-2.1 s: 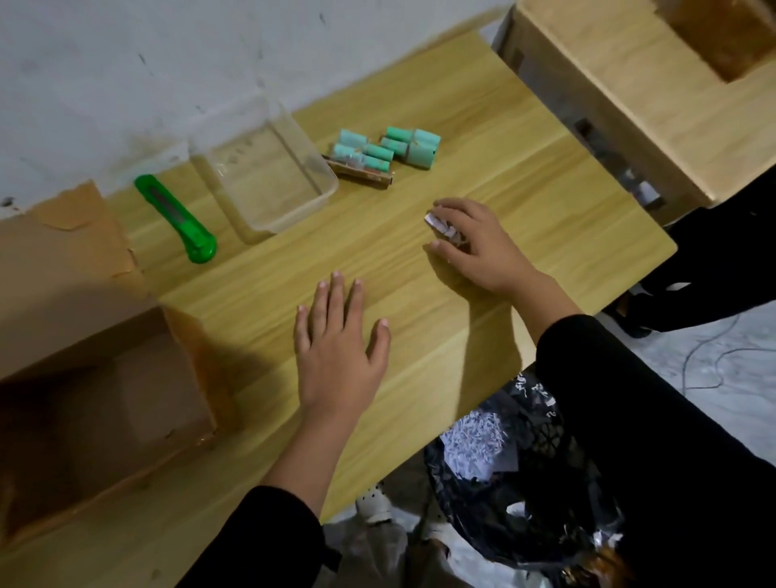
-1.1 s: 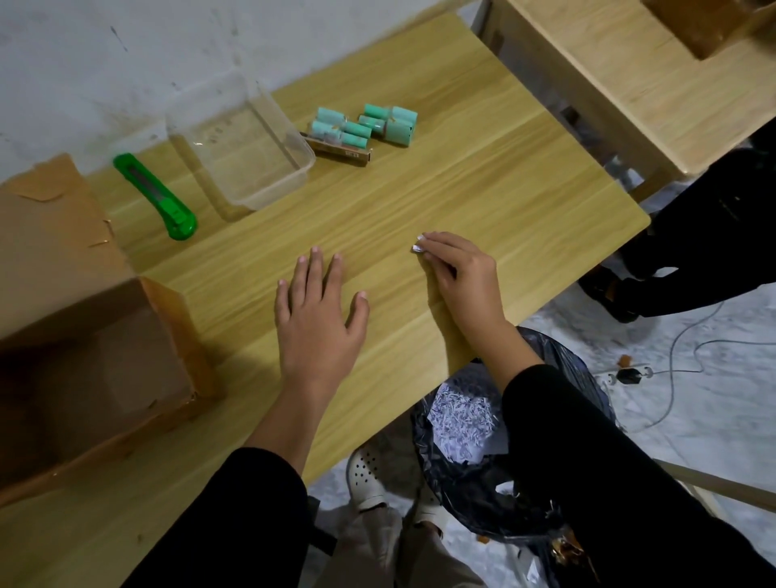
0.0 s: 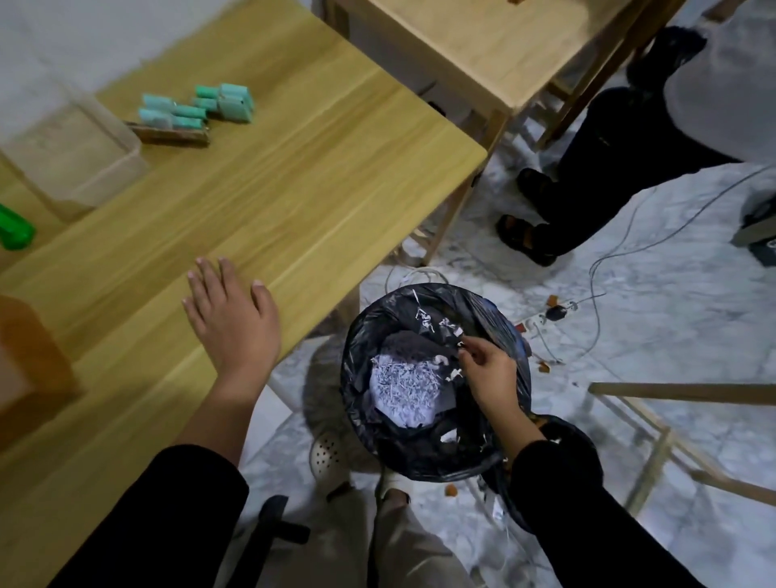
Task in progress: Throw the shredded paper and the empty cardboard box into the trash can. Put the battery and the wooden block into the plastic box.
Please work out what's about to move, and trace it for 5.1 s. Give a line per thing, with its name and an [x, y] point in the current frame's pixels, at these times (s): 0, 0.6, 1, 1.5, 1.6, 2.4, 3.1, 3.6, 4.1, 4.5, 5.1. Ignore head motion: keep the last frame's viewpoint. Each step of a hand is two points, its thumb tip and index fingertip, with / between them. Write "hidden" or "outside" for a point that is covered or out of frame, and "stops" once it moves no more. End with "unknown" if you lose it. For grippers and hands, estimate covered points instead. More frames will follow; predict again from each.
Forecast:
open brown cardboard box: [27, 370] [27, 370] outside [5, 287] [32, 222] [504, 317] [426, 394] [409, 380] [409, 380] hidden hidden
bunch of green batteries and wooden block: [192, 114] [192, 114] [192, 114] [192, 114] [192, 114] [192, 114] [192, 114] [192, 114] [192, 114] [192, 114] [160, 106]
left hand: [253, 285]/[218, 262] [30, 307]/outside outside outside outside [490, 321]/[475, 287] [430, 378]/[415, 372] [459, 274]/[444, 277] [97, 127]/[94, 132] [44, 157]/outside [56, 156]/outside
right hand: [462, 352]/[463, 342] [277, 263]/[272, 237] outside outside [23, 271]/[27, 184] [598, 379]/[609, 343] [490, 410]/[489, 420] [497, 296]/[494, 298] [258, 132]/[271, 107] [182, 126]/[179, 65] [144, 119]/[163, 59]

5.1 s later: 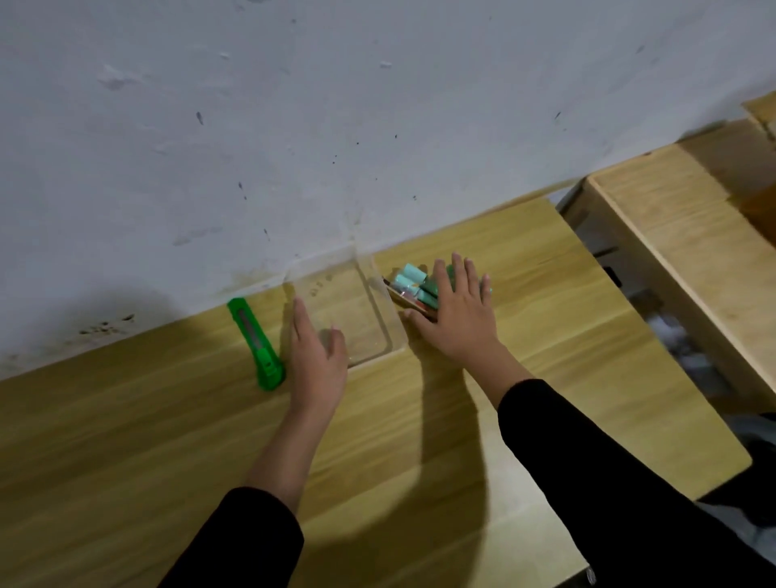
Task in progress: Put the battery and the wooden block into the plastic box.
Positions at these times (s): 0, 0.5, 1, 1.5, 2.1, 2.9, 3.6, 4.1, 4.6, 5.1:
bunch of green batteries and wooden block: [418, 289] [416, 285] [411, 287] [436, 292] [342, 286] [344, 297] [345, 297] [340, 293] stops
left hand: [332, 325]/[294, 296] [331, 327]/[294, 296] [338, 331]/[294, 298] [334, 335]/[294, 301] [336, 349]/[304, 311] [337, 358]/[307, 309] [336, 355]/[307, 308] [332, 356]/[305, 307] [335, 355]/[304, 308] [324, 343]/[303, 311]
right hand: [408, 308]/[441, 257] [397, 309]/[437, 248] [395, 303]/[416, 268] [424, 308]/[445, 281] [330, 305]/[355, 270] [342, 329]/[358, 281] [364, 323]/[372, 282] [373, 306]/[364, 300] [394, 299]/[387, 284] [399, 310]/[391, 290]

